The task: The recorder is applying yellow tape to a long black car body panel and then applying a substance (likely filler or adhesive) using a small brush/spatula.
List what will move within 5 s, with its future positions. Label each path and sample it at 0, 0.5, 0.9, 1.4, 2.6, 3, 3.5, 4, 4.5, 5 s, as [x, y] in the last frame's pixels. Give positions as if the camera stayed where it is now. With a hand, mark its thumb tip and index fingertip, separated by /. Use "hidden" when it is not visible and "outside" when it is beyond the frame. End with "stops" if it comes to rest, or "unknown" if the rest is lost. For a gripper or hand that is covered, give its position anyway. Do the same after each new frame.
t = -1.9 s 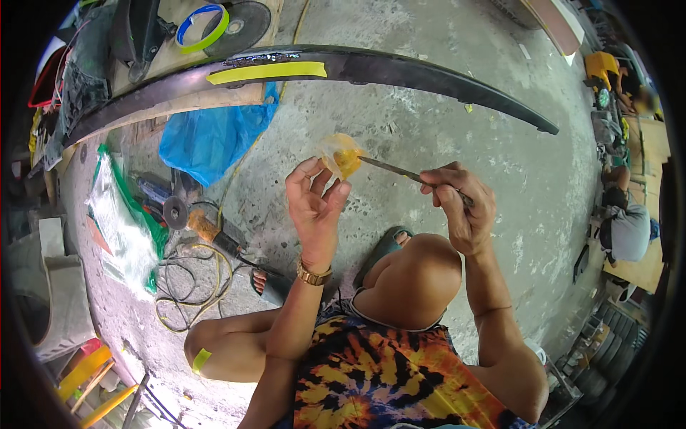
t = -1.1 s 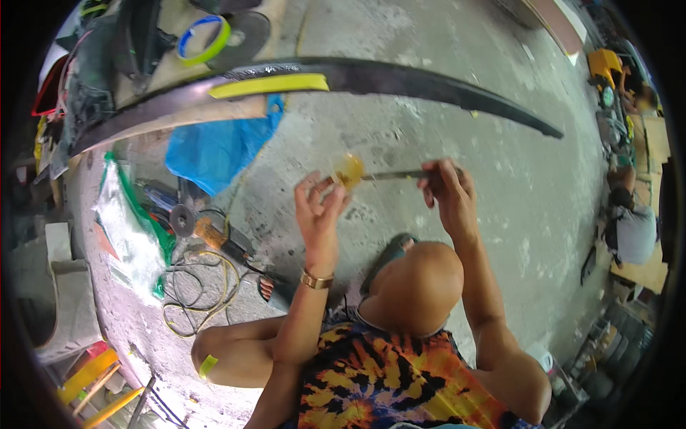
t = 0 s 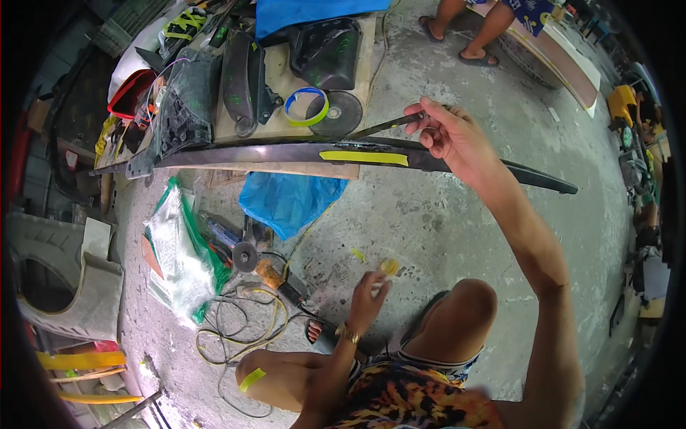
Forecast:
thin metal spatula knife: [390, 124] [372, 126] [380, 124] [381, 123] [375, 116] [382, 120] [390, 120] [396, 113] [390, 105] [341, 114]
left hand: [389, 285]/[383, 274] [390, 331]/[387, 321] [384, 323]/[380, 311] [369, 300]/[366, 287] [351, 271]/[345, 257] [310, 177]/[296, 157] [317, 167]/[309, 157] [310, 165]/[307, 160] stops
right hand: [428, 98]/[410, 113] [402, 95]/[389, 113] [406, 96]/[394, 114] [408, 96]/[395, 110] [395, 97]/[386, 105] [401, 107]/[393, 109] [411, 109]/[399, 111] [416, 95]/[406, 99] [398, 85]/[397, 94] [331, 97]/[344, 100]

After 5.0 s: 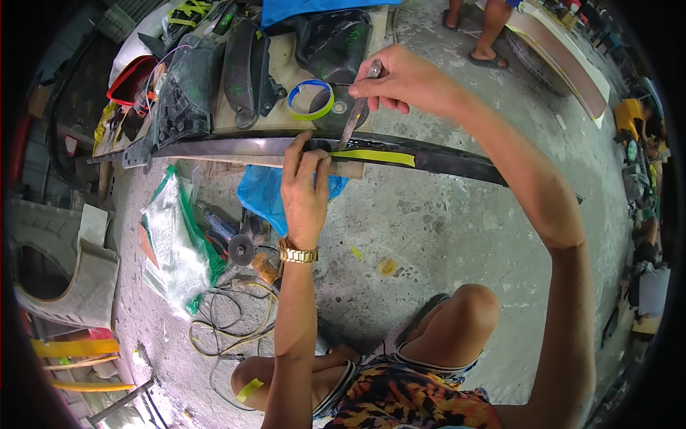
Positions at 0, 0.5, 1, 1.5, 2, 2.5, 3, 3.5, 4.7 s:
thin metal spatula knife: [358, 109] [402, 104] [403, 103] [467, 180] [417, 162] [426, 169] [417, 165] [422, 156] [422, 151]
left hand: [322, 160]/[321, 154] [320, 160]/[319, 154] [320, 158]/[318, 152] [322, 160]/[319, 154] [327, 161]/[324, 153] [328, 170]/[326, 163] [328, 167]/[326, 160] [326, 151]/[323, 145] [326, 144]/[323, 139]
right hand: [349, 92]/[361, 96] [397, 85]/[404, 90] [405, 80]/[408, 87] [447, 139]/[448, 158] [413, 166]/[426, 159] [418, 174]/[423, 170] [410, 168]/[417, 159] [417, 159]/[423, 155] [415, 156]/[423, 153]

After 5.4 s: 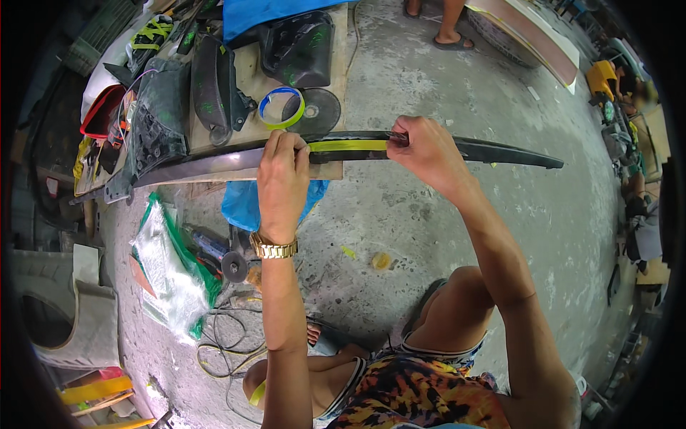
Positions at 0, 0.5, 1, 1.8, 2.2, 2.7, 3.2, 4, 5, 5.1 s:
left hand: [301, 149]/[299, 142] [301, 149]/[298, 144] [302, 149]/[299, 144] [302, 148]/[299, 145] [301, 149]/[298, 145] [301, 149]/[299, 144] [302, 147]/[298, 144] [372, 150]/[284, 128] [339, 149]/[266, 138] [334, 149]/[265, 137]
right hand: [395, 146]/[400, 142] [393, 144]/[399, 140] [393, 144]/[399, 140] [393, 142]/[404, 138] [393, 143]/[404, 138] [395, 144]/[406, 140] [394, 143]/[405, 139] [390, 140]/[409, 128] stops

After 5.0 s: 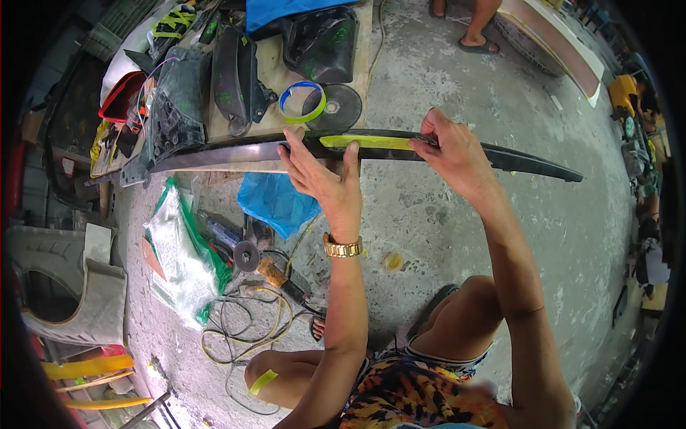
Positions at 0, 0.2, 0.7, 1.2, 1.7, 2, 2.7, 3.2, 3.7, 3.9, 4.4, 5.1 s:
left hand: [359, 147]/[286, 131] [354, 147]/[285, 130] [346, 145]/[283, 130] [320, 149]/[268, 139] [278, 178]/[297, 152] [299, 178]/[302, 157] [338, 191]/[340, 146] [325, 188]/[318, 142] [370, 191]/[373, 144] [383, 190]/[391, 145] [373, 190]/[381, 144] [337, 192]/[342, 144]

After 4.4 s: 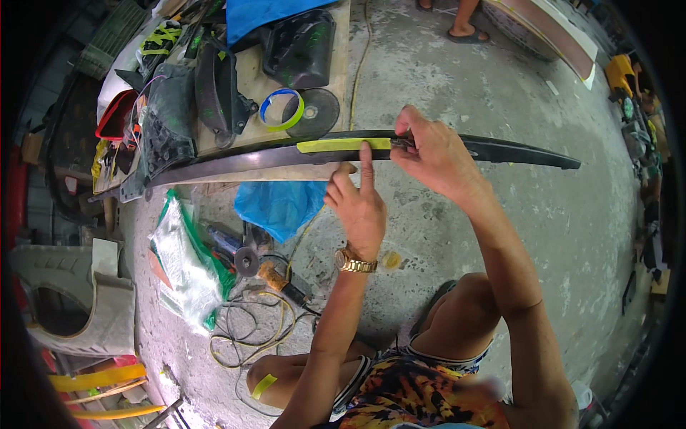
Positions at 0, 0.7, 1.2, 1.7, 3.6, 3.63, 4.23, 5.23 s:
thin metal spatula knife: [403, 142] [404, 142] [406, 143] [414, 147] [456, 186] [456, 185] [465, 166] [500, 145]
long strip of yellow tape: [344, 144] [344, 144] [344, 144] [344, 144] [344, 144] [344, 144] [344, 144] [351, 160]
left hand: [360, 191]/[363, 144] [324, 195]/[324, 148] [343, 193]/[338, 147] [293, 193]/[274, 188] [287, 171]/[296, 139] [287, 171]/[295, 139] [279, 169]/[288, 125] [295, 183]/[302, 131]
right hand: [398, 148]/[408, 133] [398, 150]/[408, 133] [400, 150]/[410, 132] [390, 154]/[414, 141] [434, 189]/[443, 164] [433, 188]/[441, 162] [385, 183]/[383, 138] [427, 173]/[436, 146]

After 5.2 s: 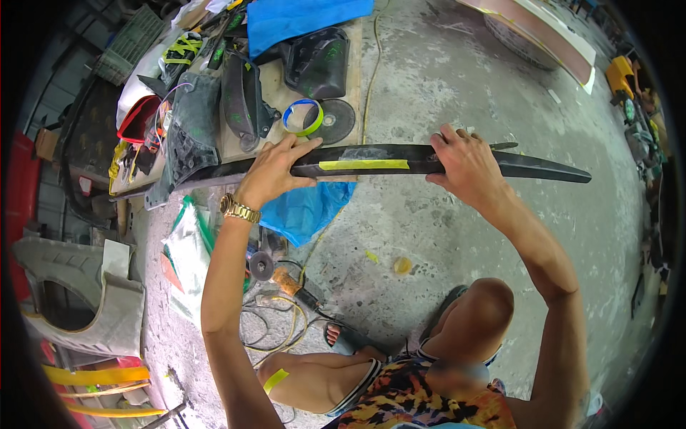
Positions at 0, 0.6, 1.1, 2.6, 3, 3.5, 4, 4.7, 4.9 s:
thin metal spatula knife: [498, 147] [502, 141] [504, 146] [506, 142] [497, 144] [506, 150] [492, 173] [468, 207] hidden
long black car body trim panel: [364, 158] [361, 154] [370, 154] [362, 158] [354, 163] [364, 155] [375, 161] [382, 161] [383, 164]
long strip of yellow tape: [363, 164] [372, 157] [380, 157] [369, 153] [361, 162] [367, 163] hidden hidden hidden
left hand: [311, 186]/[319, 139] [206, 176]/[172, 155] [196, 188]/[166, 149] [367, 240]/[355, 220] [355, 277]/[343, 255] [326, 205]/[311, 160] [352, 189]/[336, 148] [353, 190]/[338, 153] [354, 189]/[337, 148]
right hand: [433, 177]/[440, 151] [440, 171]/[444, 145] [445, 175]/[449, 150] [439, 168]/[444, 144] [431, 171]/[437, 147] [437, 170]/[445, 147] [455, 163]/[458, 140] [471, 227]/[469, 207] [470, 218]/[472, 215]

